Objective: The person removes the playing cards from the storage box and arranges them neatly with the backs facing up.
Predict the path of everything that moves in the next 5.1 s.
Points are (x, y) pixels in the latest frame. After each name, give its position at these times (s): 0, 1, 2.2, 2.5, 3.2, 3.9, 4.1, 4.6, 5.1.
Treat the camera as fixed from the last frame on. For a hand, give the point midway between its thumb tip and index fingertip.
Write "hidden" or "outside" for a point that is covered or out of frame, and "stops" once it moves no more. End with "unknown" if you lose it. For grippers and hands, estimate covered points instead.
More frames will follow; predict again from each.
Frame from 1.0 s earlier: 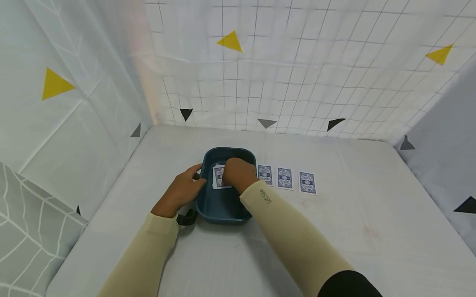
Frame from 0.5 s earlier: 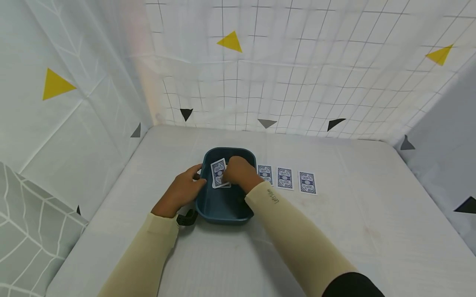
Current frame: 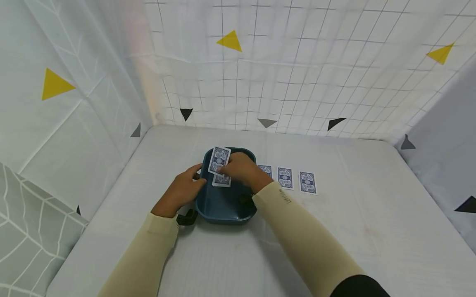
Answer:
blue-backed playing card: (219, 161) (262, 144) (322, 166) (330, 171) (332, 180) (332, 184) stops
right hand: (224, 170) (270, 156) (331, 176) (340, 179) (345, 188) (348, 192) (348, 191) (339, 178) (324, 166)

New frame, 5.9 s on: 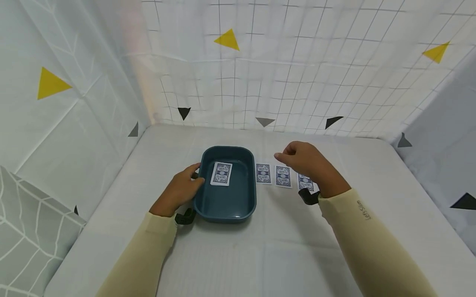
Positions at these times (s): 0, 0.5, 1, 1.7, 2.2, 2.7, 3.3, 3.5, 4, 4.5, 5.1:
blue-backed playing card: (222, 173) (222, 173) (222, 173) (222, 173) (221, 173) (220, 173) (218, 173) (218, 171) (217, 168) (219, 163) (236, 151)
right hand: (285, 159) (259, 163) (234, 162) (224, 171) (224, 181) (226, 181) (225, 181) (225, 181) (226, 175) (228, 170) (247, 159)

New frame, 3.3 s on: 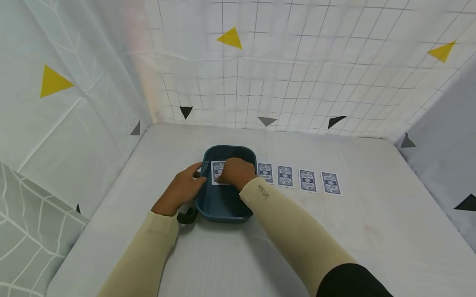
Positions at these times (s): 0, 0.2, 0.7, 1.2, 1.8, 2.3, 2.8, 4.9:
blue-backed playing card: (220, 172) (219, 171) (218, 168) (221, 162) (238, 150) (272, 145) (302, 146) hidden
right hand: (226, 180) (227, 180) (228, 175) (230, 170) (249, 159) (282, 156) (310, 157) unknown

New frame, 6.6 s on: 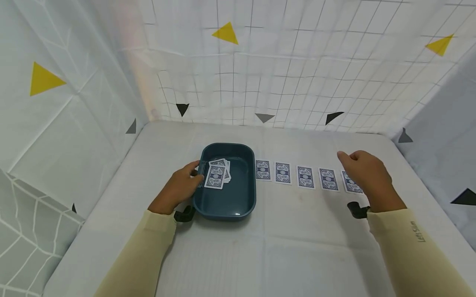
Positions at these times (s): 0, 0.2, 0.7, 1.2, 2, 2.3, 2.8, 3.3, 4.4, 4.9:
right hand: (353, 157) (341, 153) (314, 145) (286, 141) (240, 146) (230, 152) (224, 164) (224, 177) (227, 181) (230, 180)

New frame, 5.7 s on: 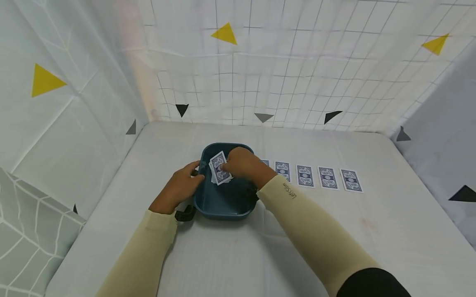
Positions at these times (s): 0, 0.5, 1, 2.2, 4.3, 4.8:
blue-backed playing card: (220, 167) (235, 158) (272, 147) (338, 159) (374, 181) (374, 183)
right hand: (229, 172) (246, 162) (282, 153) (347, 164) (389, 188) unknown

